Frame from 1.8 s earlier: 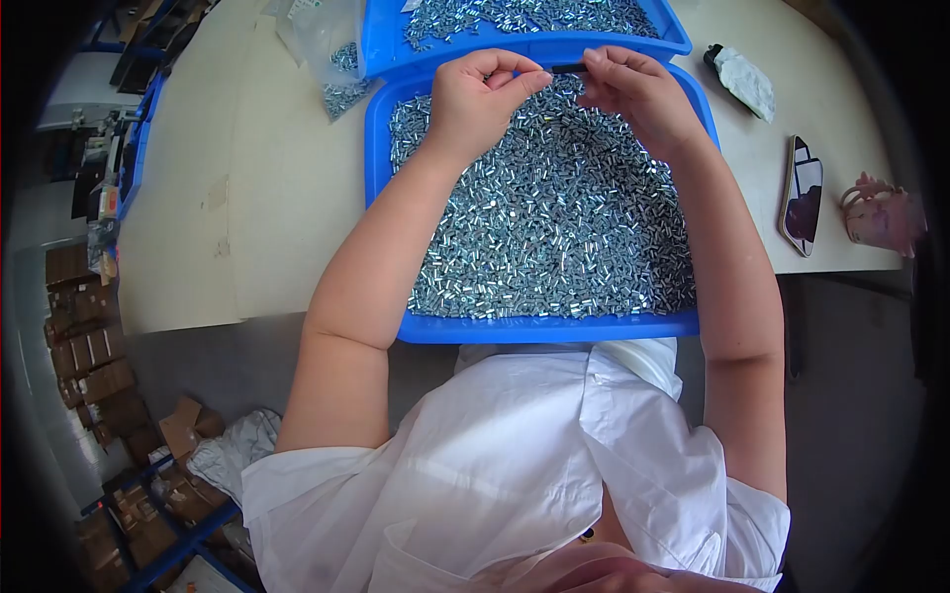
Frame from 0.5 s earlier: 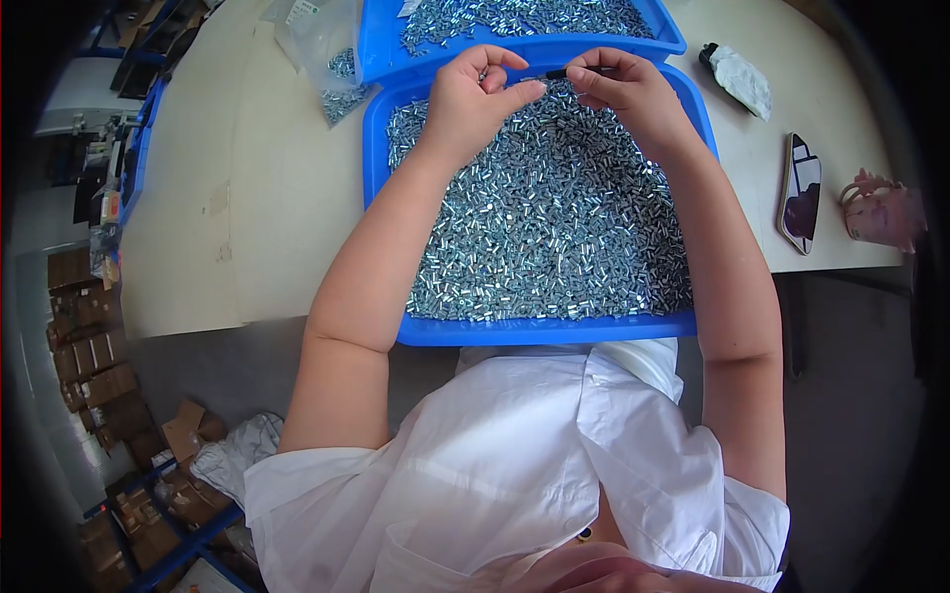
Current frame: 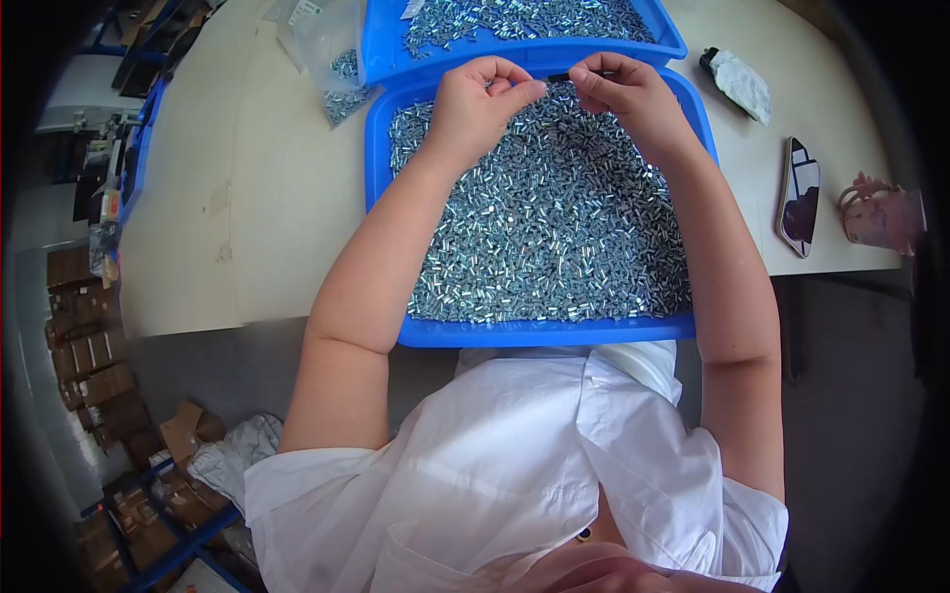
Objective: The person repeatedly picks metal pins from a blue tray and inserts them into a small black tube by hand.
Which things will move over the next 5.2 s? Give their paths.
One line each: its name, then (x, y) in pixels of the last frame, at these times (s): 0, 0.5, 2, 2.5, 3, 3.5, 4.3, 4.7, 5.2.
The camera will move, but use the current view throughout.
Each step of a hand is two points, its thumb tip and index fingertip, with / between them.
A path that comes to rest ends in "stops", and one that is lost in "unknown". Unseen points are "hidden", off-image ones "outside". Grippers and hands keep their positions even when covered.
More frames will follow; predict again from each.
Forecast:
left hand: (543, 90)/(530, 89) (539, 77)/(530, 84) (531, 89)/(536, 88) (530, 89)/(537, 94) (527, 87)/(527, 81) (533, 95)/(525, 76) (534, 78)/(529, 83) stops

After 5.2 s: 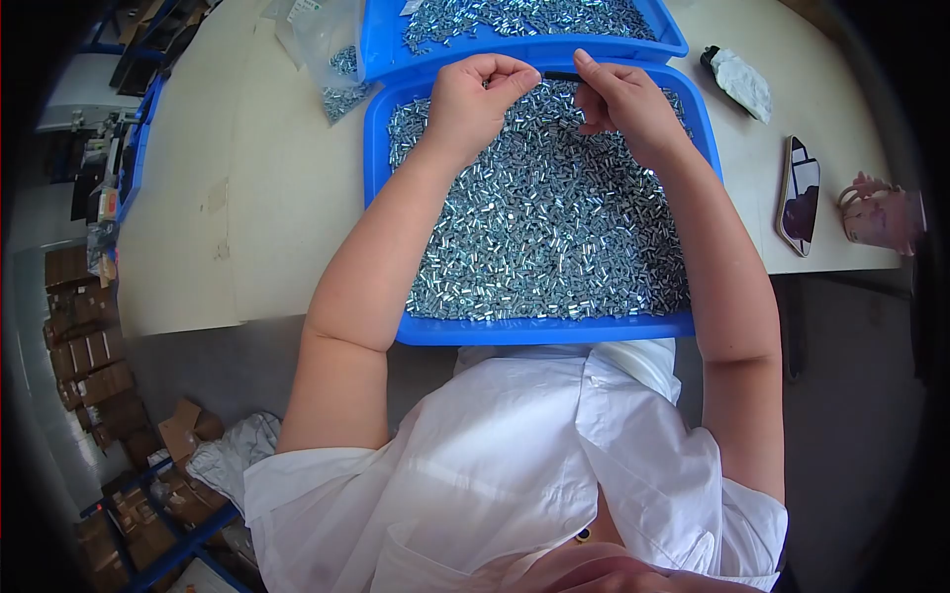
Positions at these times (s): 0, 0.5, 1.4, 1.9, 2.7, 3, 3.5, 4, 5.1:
small black tube: (563, 76) (558, 78) (578, 89) (580, 89) (581, 94) (582, 95) (587, 87) (585, 84) (576, 91)
small silver metal pin: (540, 76) (541, 78) (551, 87) (554, 87) (555, 95) hidden hidden hidden hidden
left hand: (534, 77)/(532, 74) (538, 81)/(531, 80) (546, 87)/(538, 96) (552, 92)/(538, 92) (550, 104)/(540, 103) (550, 100)/(542, 101) (535, 112)/(530, 104) (540, 107)/(537, 97) (519, 59)/(533, 96)
right hand: (570, 68)/(576, 93) (570, 66)/(573, 91) (567, 95)/(567, 85) (573, 96)/(573, 85) (577, 101)/(575, 91) (577, 102)/(576, 92) (578, 94)/(579, 84) (575, 91)/(576, 80) (567, 99)/(564, 81)

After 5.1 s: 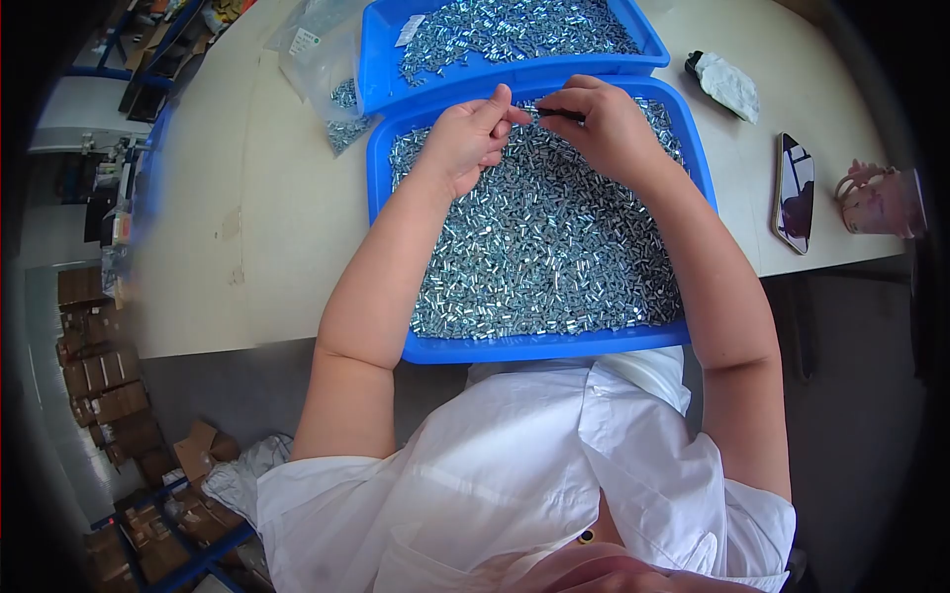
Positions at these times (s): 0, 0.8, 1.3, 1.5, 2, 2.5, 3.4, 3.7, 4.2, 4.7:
small black tube: (560, 113) (549, 115) (543, 126) (552, 124) (539, 128) (548, 114) stops
left hand: (504, 87)/(520, 121) (532, 128)/(505, 123) (530, 138)/(506, 129) (530, 137)/(508, 129) (530, 136)/(505, 130) (528, 113)/(527, 120) (527, 116)/(524, 116) (530, 117)/(525, 118) (519, 107)/(528, 113) (520, 109)/(524, 133)
right hand: (552, 121)/(548, 104) (551, 124)/(543, 110) (552, 124)/(550, 116) (549, 126)/(554, 119) (546, 129)/(557, 128) (547, 107)/(555, 104) (543, 123)/(553, 113) stops

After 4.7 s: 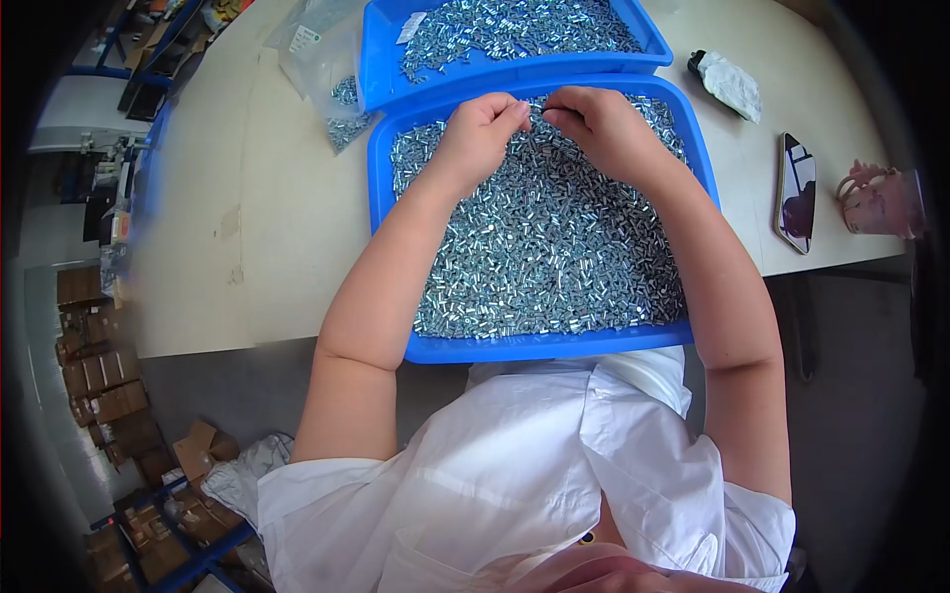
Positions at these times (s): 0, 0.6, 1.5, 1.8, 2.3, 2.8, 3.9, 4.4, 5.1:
small black tube: (552, 110) (555, 109) (562, 107) (567, 105) (558, 102) (564, 84) (551, 86) (554, 89) (564, 66)
left hand: (524, 106)/(527, 131) (528, 107)/(525, 119) (537, 117)/(528, 114) (537, 121)/(528, 117) (534, 117)/(525, 113) (519, 94)/(525, 105) (526, 105)/(518, 97) (530, 104)/(521, 98) (496, 91)/(513, 87)
right hand: (553, 117)/(557, 111) (555, 117)/(549, 106) (557, 114)/(554, 102) (556, 113)/(553, 98) (558, 117)/(557, 106) (569, 79)/(569, 71) (568, 71)/(571, 95) (568, 73)/(573, 99) (580, 67)/(577, 68)

